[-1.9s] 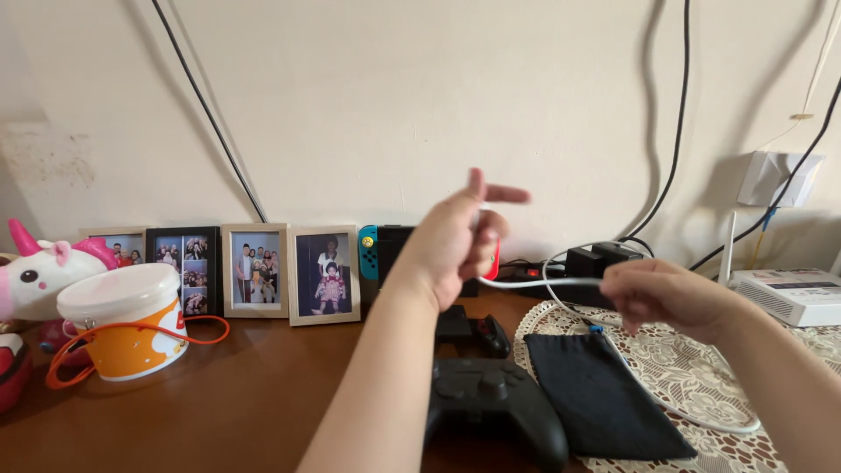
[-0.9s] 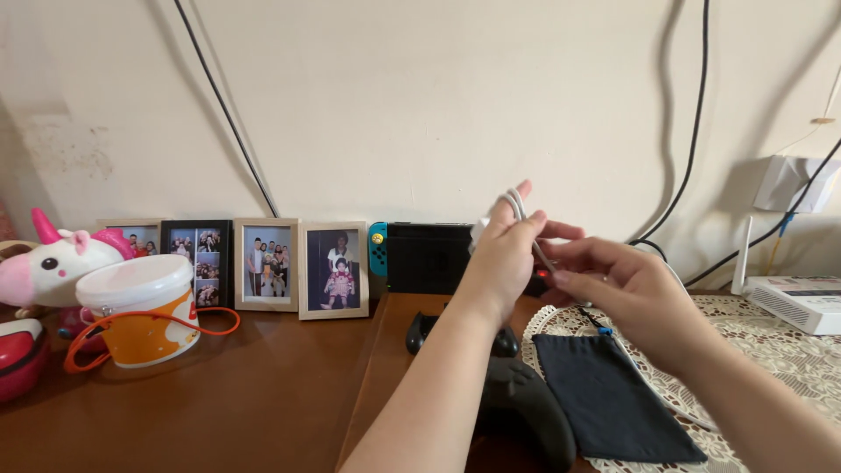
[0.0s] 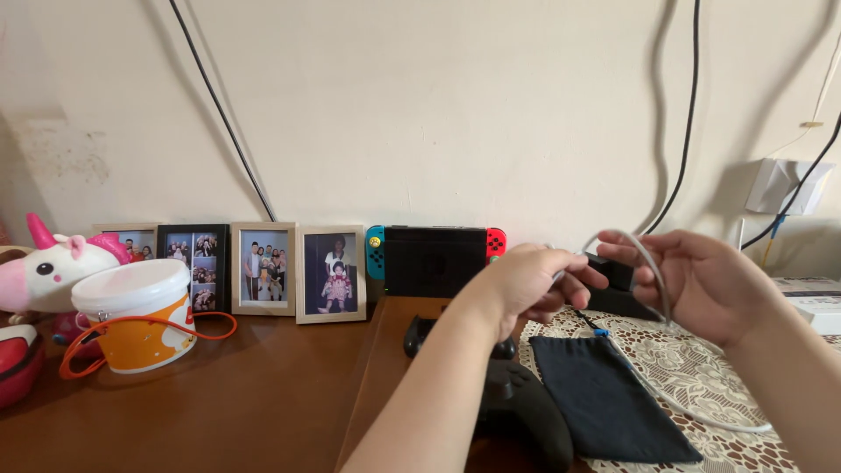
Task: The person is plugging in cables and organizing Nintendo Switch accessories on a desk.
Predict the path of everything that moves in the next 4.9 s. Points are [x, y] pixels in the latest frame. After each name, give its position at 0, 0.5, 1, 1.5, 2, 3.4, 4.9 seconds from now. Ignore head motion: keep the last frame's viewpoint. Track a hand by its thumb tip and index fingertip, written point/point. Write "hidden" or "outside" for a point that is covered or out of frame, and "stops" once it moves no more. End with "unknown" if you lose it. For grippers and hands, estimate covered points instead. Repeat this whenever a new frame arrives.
white charger with cable: [591, 250] [519, 226] [484, 232] [523, 281] [559, 264] [543, 235] [548, 256]
left hand: [583, 257]/[602, 286] [554, 222]/[558, 235] [475, 192]/[486, 185] [557, 248]/[587, 254] [541, 206]/[577, 249] [573, 219]/[583, 292] [557, 254]/[560, 280]
right hand: [657, 242]/[616, 241] [589, 275]/[550, 270] [572, 336]/[548, 346] [655, 278]/[669, 290] [614, 259]/[581, 242] [638, 242]/[585, 227] [576, 269]/[574, 258]

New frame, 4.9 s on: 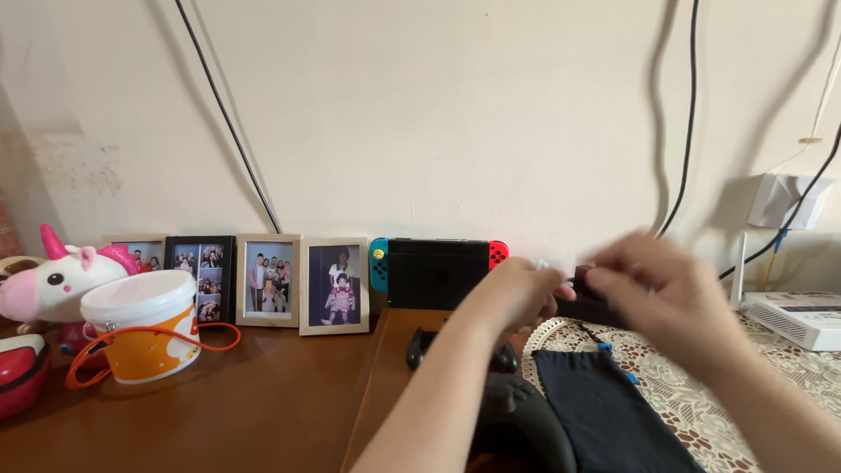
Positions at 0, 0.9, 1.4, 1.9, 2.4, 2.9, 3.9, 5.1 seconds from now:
white charger with cable: [552, 272] [616, 330] [612, 332] [664, 330] [634, 325] [620, 284] [632, 297] [652, 267]
black drawstring pouch: [608, 413] [608, 413] [608, 413] [608, 413] [617, 428] [579, 314] [574, 338] [588, 310]
left hand: [561, 270]/[564, 296] [603, 292]/[605, 282] [584, 275]/[590, 269] [576, 327]/[557, 301] [559, 350]/[564, 342] [571, 241]/[573, 235] [582, 279]/[575, 261] [559, 280]/[564, 281]
right hand: [579, 285]/[577, 273] [594, 301]/[548, 314] [600, 279]/[552, 321] [622, 314]/[615, 333] [612, 336]/[629, 355] [589, 272]/[579, 294] [603, 277]/[598, 286] [627, 293]/[647, 278]

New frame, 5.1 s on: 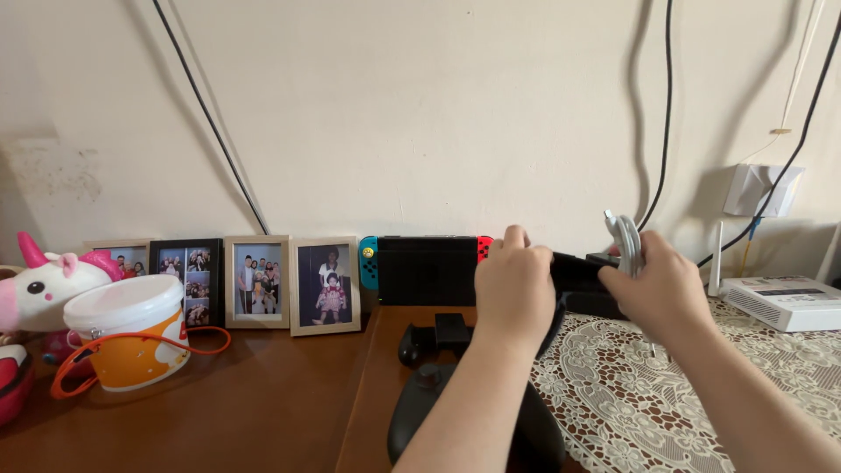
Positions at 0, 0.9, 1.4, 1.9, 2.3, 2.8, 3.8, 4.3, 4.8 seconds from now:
white charger with cable: [628, 250] [643, 264] [589, 275] [610, 293] [575, 282] [662, 346] [648, 348] [627, 312] [606, 303]
black drawstring pouch: [568, 289] [570, 296] [575, 306] [515, 285] [548, 300] [509, 310] [509, 311] [571, 321] [564, 322]
left hand: [541, 265]/[545, 266] [550, 271]/[552, 258] [567, 275]/[573, 260] [600, 270]/[610, 264] [569, 261]/[565, 248] [613, 299]/[625, 290] [611, 298]/[627, 292] [565, 287]/[573, 287] [558, 280]/[560, 277]
right hand: [605, 276]/[623, 260] [601, 257]/[599, 258] [578, 289]/[583, 309] [606, 302]/[609, 313] [562, 300]/[575, 303] [618, 302]/[620, 327] [600, 302]/[597, 324] [633, 289]/[586, 288] [626, 291]/[587, 275]

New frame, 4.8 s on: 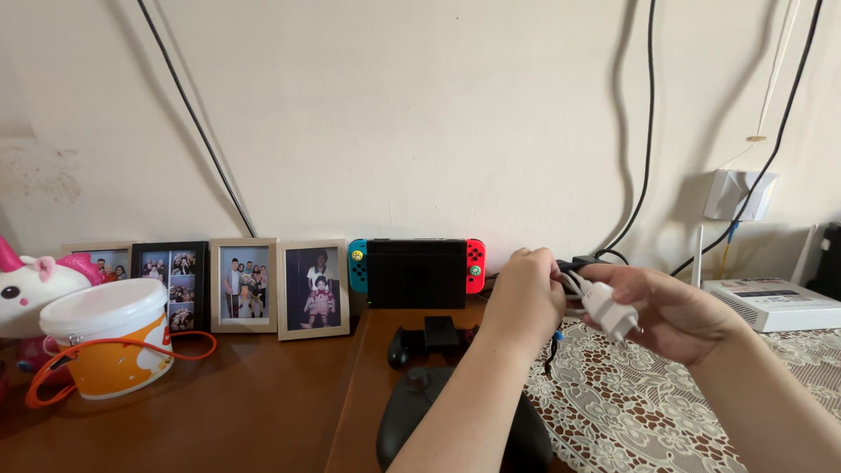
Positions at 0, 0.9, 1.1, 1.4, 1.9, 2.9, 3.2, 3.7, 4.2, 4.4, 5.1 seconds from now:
white charger with cable: [599, 304] [587, 272] [583, 262] [579, 258] [580, 272] hidden hidden hidden hidden hidden hidden
black drawstring pouch: [559, 322] [574, 310] [576, 308] [576, 308] [571, 303] [561, 313] [557, 304] [556, 288] [570, 315] [548, 309] [552, 320]
left hand: [552, 280]/[554, 277] [562, 271]/[564, 272] [559, 266]/[563, 264] [557, 267]/[560, 262] [556, 259]/[556, 255] [550, 247]/[570, 242] [551, 244]/[568, 240] [546, 239]/[564, 236] [537, 243]/[557, 236] [532, 245]/[550, 237] [532, 252]/[540, 258]
right hand: [618, 291]/[581, 276] [620, 250]/[594, 263] [606, 255]/[579, 267] [595, 251]/[574, 278] [608, 261]/[579, 255] [585, 271]/[583, 257] [566, 311]/[573, 284] [552, 314]/[573, 287] [581, 278]/[587, 237] [583, 280]/[605, 277] [594, 251]/[590, 253]

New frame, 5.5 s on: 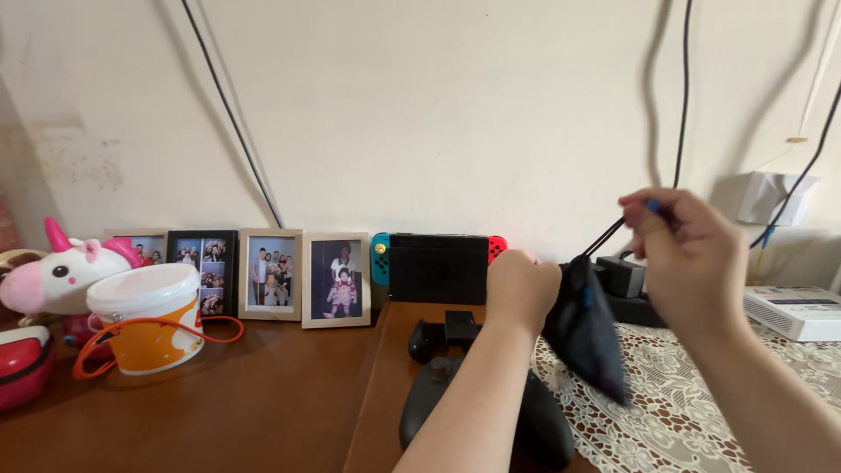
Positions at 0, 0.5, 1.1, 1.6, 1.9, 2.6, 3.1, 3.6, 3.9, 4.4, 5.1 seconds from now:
black drawstring pouch: [585, 328] [575, 340] [560, 335] [562, 330] [569, 315] [583, 331] [596, 297] [557, 295] [549, 289] [532, 307] [542, 286]
left hand: [540, 278]/[536, 291] [570, 237]/[562, 225] [599, 188]/[593, 197] [586, 197]/[599, 206] [596, 228]/[600, 241] [611, 256]/[602, 262] [590, 227]/[561, 233] [481, 222]/[464, 232] [427, 252]/[423, 259] [420, 282]/[411, 288] [433, 337]/[410, 346]
right hand: [629, 214]/[621, 207] [601, 193]/[590, 191] [601, 181]/[587, 178] [606, 166]/[589, 169] [648, 145]/[629, 142] [756, 127]/[755, 103] [573, 302]/[566, 266] [545, 286]/[532, 275] [543, 276]/[542, 280] [538, 288]/[562, 265] [493, 338]/[494, 341]

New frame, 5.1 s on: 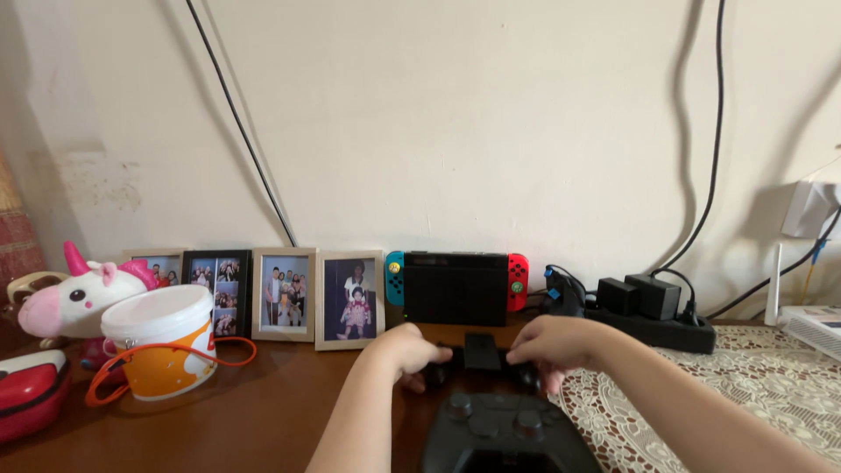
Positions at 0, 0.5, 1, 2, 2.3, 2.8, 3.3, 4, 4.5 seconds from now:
black Joy-Con grip: [481, 357] [470, 321] [469, 309] [479, 310] stops
black Pro controller: [499, 431] [499, 431] [499, 431] [499, 431] [526, 450] [498, 378] [485, 347] [485, 324] [484, 323]
left hand: [450, 357]/[426, 365] [444, 325]/[425, 311] [440, 323]/[438, 300] [462, 346]/[426, 383] outside/[447, 466] [476, 397]/[441, 386] [469, 370]/[434, 337] [471, 372]/[433, 312] [470, 369]/[432, 309]
right hand: [513, 358]/[515, 361] [501, 325]/[507, 314] [509, 327]/[516, 299] [540, 304]/[555, 307] [560, 452]/[564, 420] [521, 396]/[533, 374] [505, 373]/[521, 363] [500, 365]/[523, 310] [499, 363]/[526, 310]

